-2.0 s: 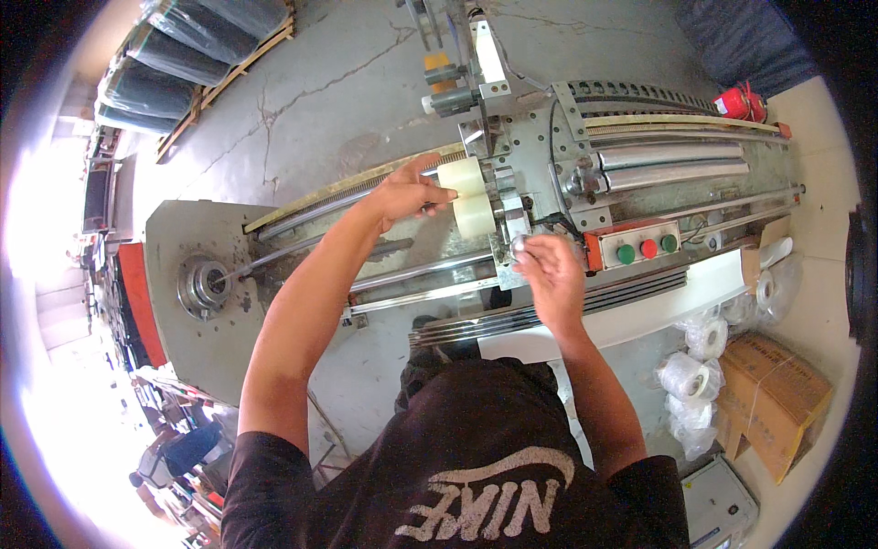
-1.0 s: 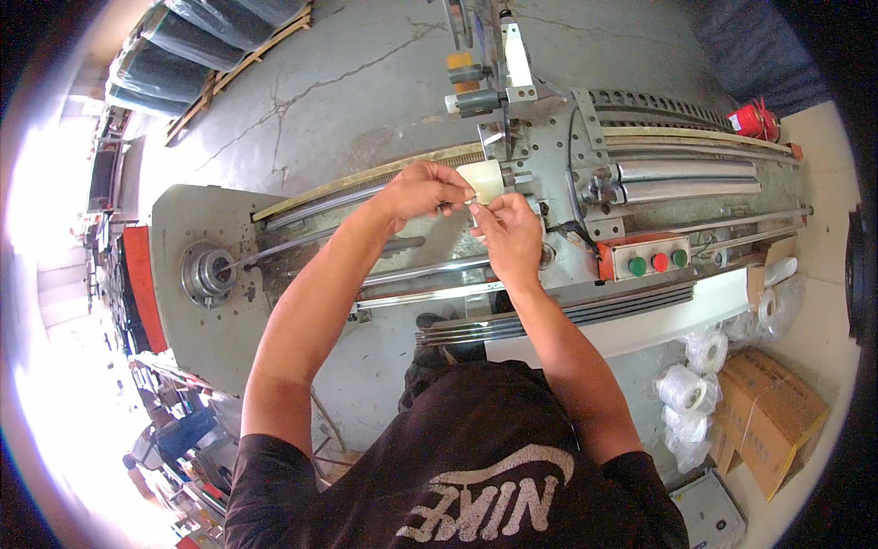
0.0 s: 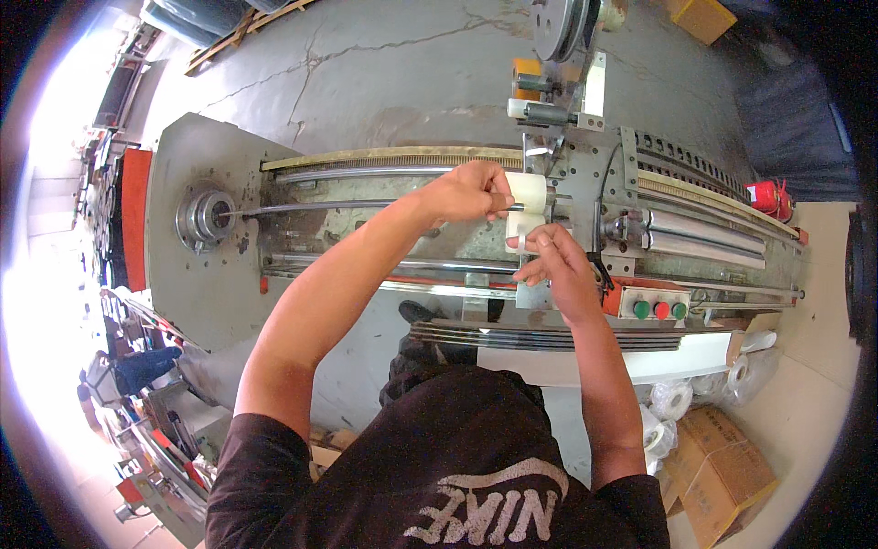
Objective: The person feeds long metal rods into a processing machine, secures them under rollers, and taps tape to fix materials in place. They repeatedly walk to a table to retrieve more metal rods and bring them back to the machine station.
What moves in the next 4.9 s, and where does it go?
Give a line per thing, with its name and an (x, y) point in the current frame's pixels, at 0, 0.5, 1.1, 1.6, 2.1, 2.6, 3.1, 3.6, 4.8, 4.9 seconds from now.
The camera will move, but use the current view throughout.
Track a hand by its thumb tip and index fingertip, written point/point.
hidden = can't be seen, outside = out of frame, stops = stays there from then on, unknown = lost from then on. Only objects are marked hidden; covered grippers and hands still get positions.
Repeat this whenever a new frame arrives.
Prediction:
long dark metal rod: (368, 205) (369, 204) (369, 205) (381, 201) (383, 199) (382, 209) (393, 208) (535, 337) hidden hidden
left hand: (512, 203)/(504, 202) (511, 204)/(502, 198) (511, 203)/(502, 198) (512, 203)/(506, 201) (504, 209)/(496, 200) (500, 219)/(494, 208) (351, 224)/(349, 199) (401, 339)/(400, 327) (392, 449)/(389, 451) (395, 466)/(392, 467)
right hand: (544, 228)/(529, 237) (546, 201)/(533, 209) (547, 187)/(529, 186) (496, 239)/(488, 239) (552, 305)/(555, 296) (505, 315)/(503, 304) (461, 204)/(447, 209) (653, 332)/(645, 330) (560, 442)/(558, 444) (555, 451)/(554, 454)

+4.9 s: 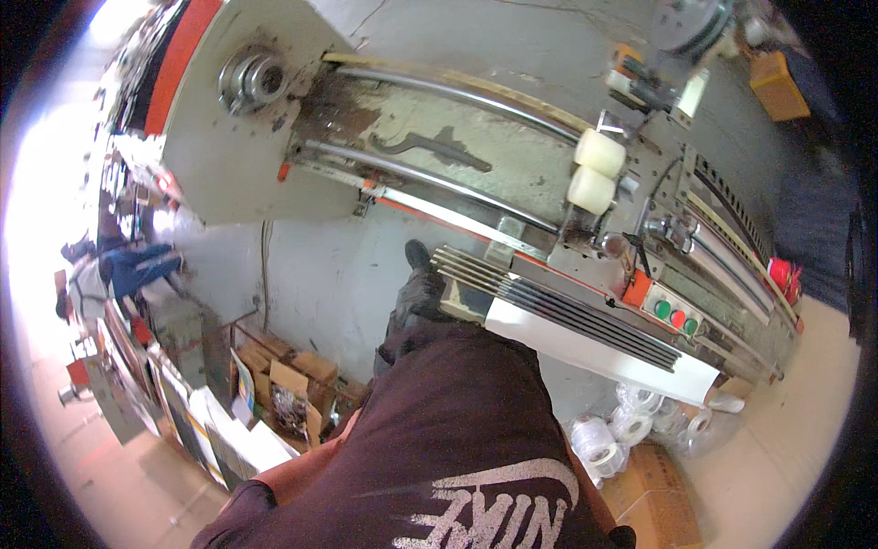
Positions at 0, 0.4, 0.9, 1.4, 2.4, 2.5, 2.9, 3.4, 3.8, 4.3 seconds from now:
left hand: (366, 402)/(362, 403) (368, 434)/(366, 435) (349, 454)/(354, 453) (357, 469)/(365, 468) (264, 409)/(272, 409) (238, 411)/(244, 406) (217, 443)/(219, 435) (255, 472)/(256, 465) stops
right hand: (527, 433)/(524, 436) (538, 424)/(536, 427) (521, 402)/(522, 403) (465, 338)/(470, 336) (227, 311)/(228, 308) (222, 320)/(222, 317) (218, 358)/(220, 357) (198, 414)/(203, 416) (197, 430)/(205, 431) (209, 467)/(216, 467)

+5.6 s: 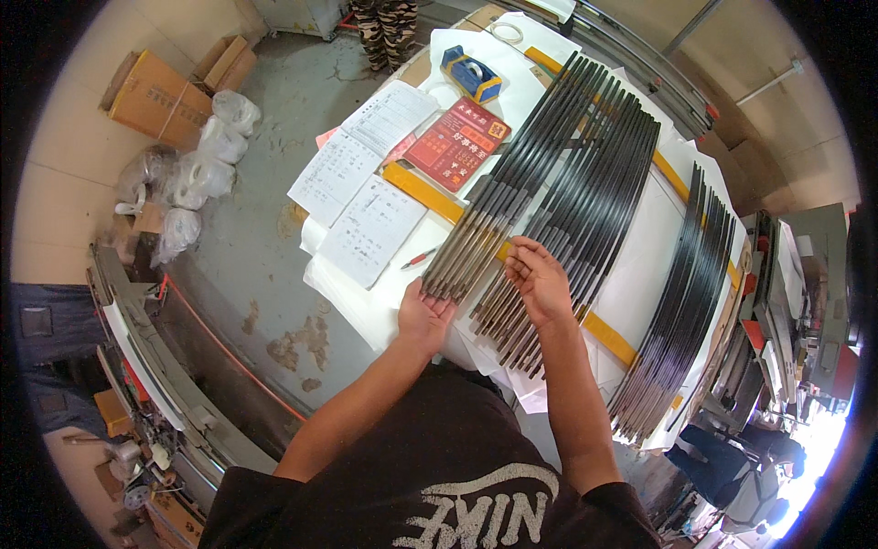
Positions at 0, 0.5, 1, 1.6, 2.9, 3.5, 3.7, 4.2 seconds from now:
bundle of dark metal rods: (513, 170) (513, 171) (515, 170) (509, 167) (197, 402) (166, 401) (163, 392) (170, 390)
left hand: (417, 277)/(437, 275) (420, 281)/(439, 277) (415, 277)/(434, 273) (462, 294)/(456, 280) (275, 484)/(268, 472) (229, 457)/(233, 455) (214, 443)/(219, 444) (218, 441)/(221, 442)
right hand: (522, 248)/(515, 240) (529, 239)/(521, 232) (546, 152)/(535, 149) (533, 135)/(522, 133) (184, 375)/(182, 374) (166, 389)/(170, 396) (163, 379)/(168, 386) (170, 381)/(175, 384)

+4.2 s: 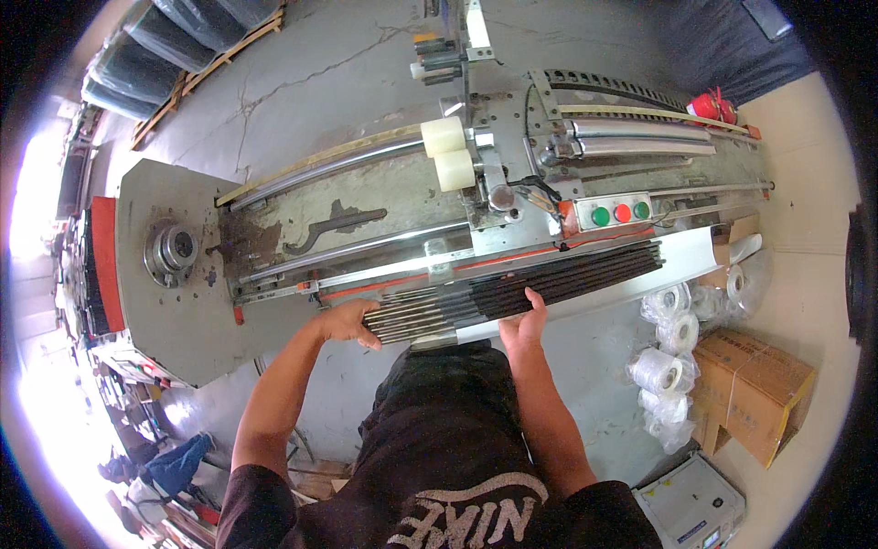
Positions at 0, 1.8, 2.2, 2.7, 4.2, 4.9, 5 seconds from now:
long dark metal rod: hidden (525, 252) (549, 144) (531, 134) (513, 140) (513, 154) (512, 151)
left hand: (377, 348)/(379, 323) (371, 291)/(356, 268) (411, 184)/(405, 174) (414, 170)/(407, 166) (419, 175)/(414, 163) (425, 178)/(414, 175) (423, 177)/(411, 173)
right hand: (526, 289)/(519, 277) (546, 262)/(534, 246) (564, 153)/(552, 138) (517, 161)/(507, 135) (499, 171)/(494, 132) (477, 174)/(483, 166) (476, 173)/(484, 160)

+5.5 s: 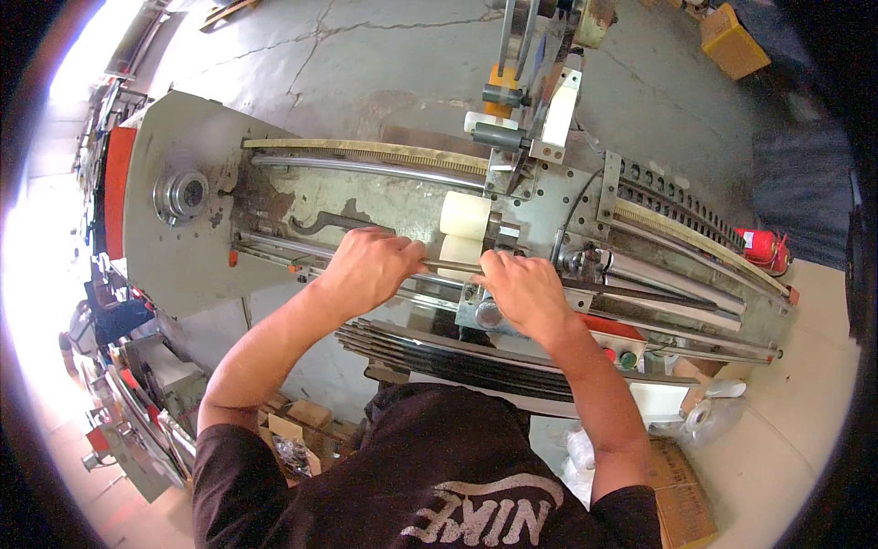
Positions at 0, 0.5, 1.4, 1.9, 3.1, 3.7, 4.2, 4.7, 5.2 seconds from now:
left hand: (418, 268)/(407, 260) (431, 238)/(417, 230) (459, 185)/(458, 187) (441, 235)/(445, 235) (451, 277)/(434, 270) (446, 271)/(446, 248) (450, 269)/(452, 201) (445, 256)/(465, 199) (419, 248)/(412, 240)
right hand: (479, 277)/(497, 271) (493, 271)/(500, 259) (494, 285)/(492, 273) (493, 292)/(492, 281) (492, 268)/(498, 257) (490, 271)/(497, 258) (489, 273)/(494, 260) (493, 274)/(499, 257) (497, 264)/(505, 248)

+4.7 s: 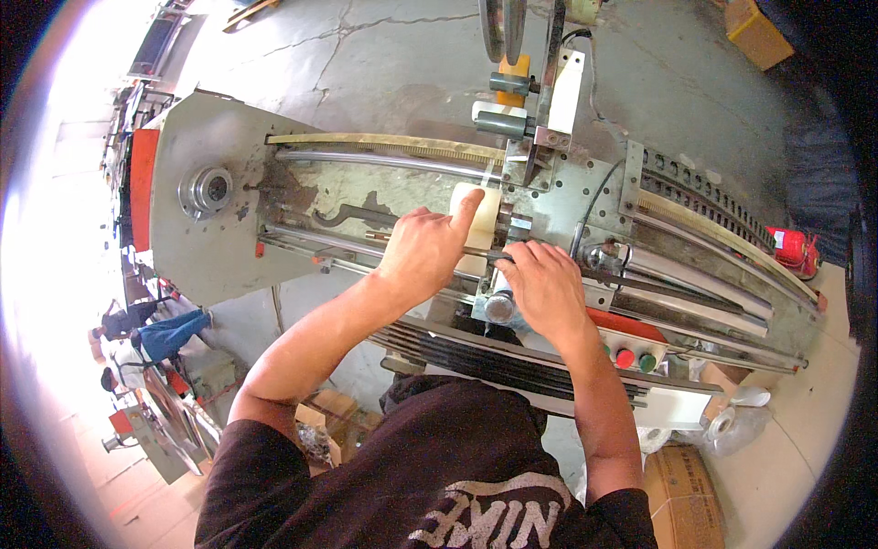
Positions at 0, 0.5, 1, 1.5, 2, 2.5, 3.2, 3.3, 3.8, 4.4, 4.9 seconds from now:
long dark metal rod: (538, 265) (533, 256) (536, 245) (560, 246) (583, 250) (574, 246) (536, 243) (529, 239) (408, 202) (386, 201) (372, 191)
left hand: (457, 249)/(475, 192) (432, 241)/(425, 233) (437, 234)/(438, 213) (464, 269)/(481, 224) (462, 266)/(480, 223) (469, 260)/(485, 218) (468, 250)/(481, 219) (462, 246)/(473, 215) (310, 218)/(312, 187) (291, 214)/(292, 185) (283, 205)/(279, 172)
right hand: (505, 268)/(512, 251) (510, 258)/(518, 242) (534, 251)/(539, 241) (538, 249)/(542, 237) (629, 378)/(662, 362) (542, 360)/(553, 338) (464, 361)/(466, 341) (452, 360)/(457, 341) (368, 345)/(369, 325) (531, 247)/(578, 224) (537, 241)/(578, 211)

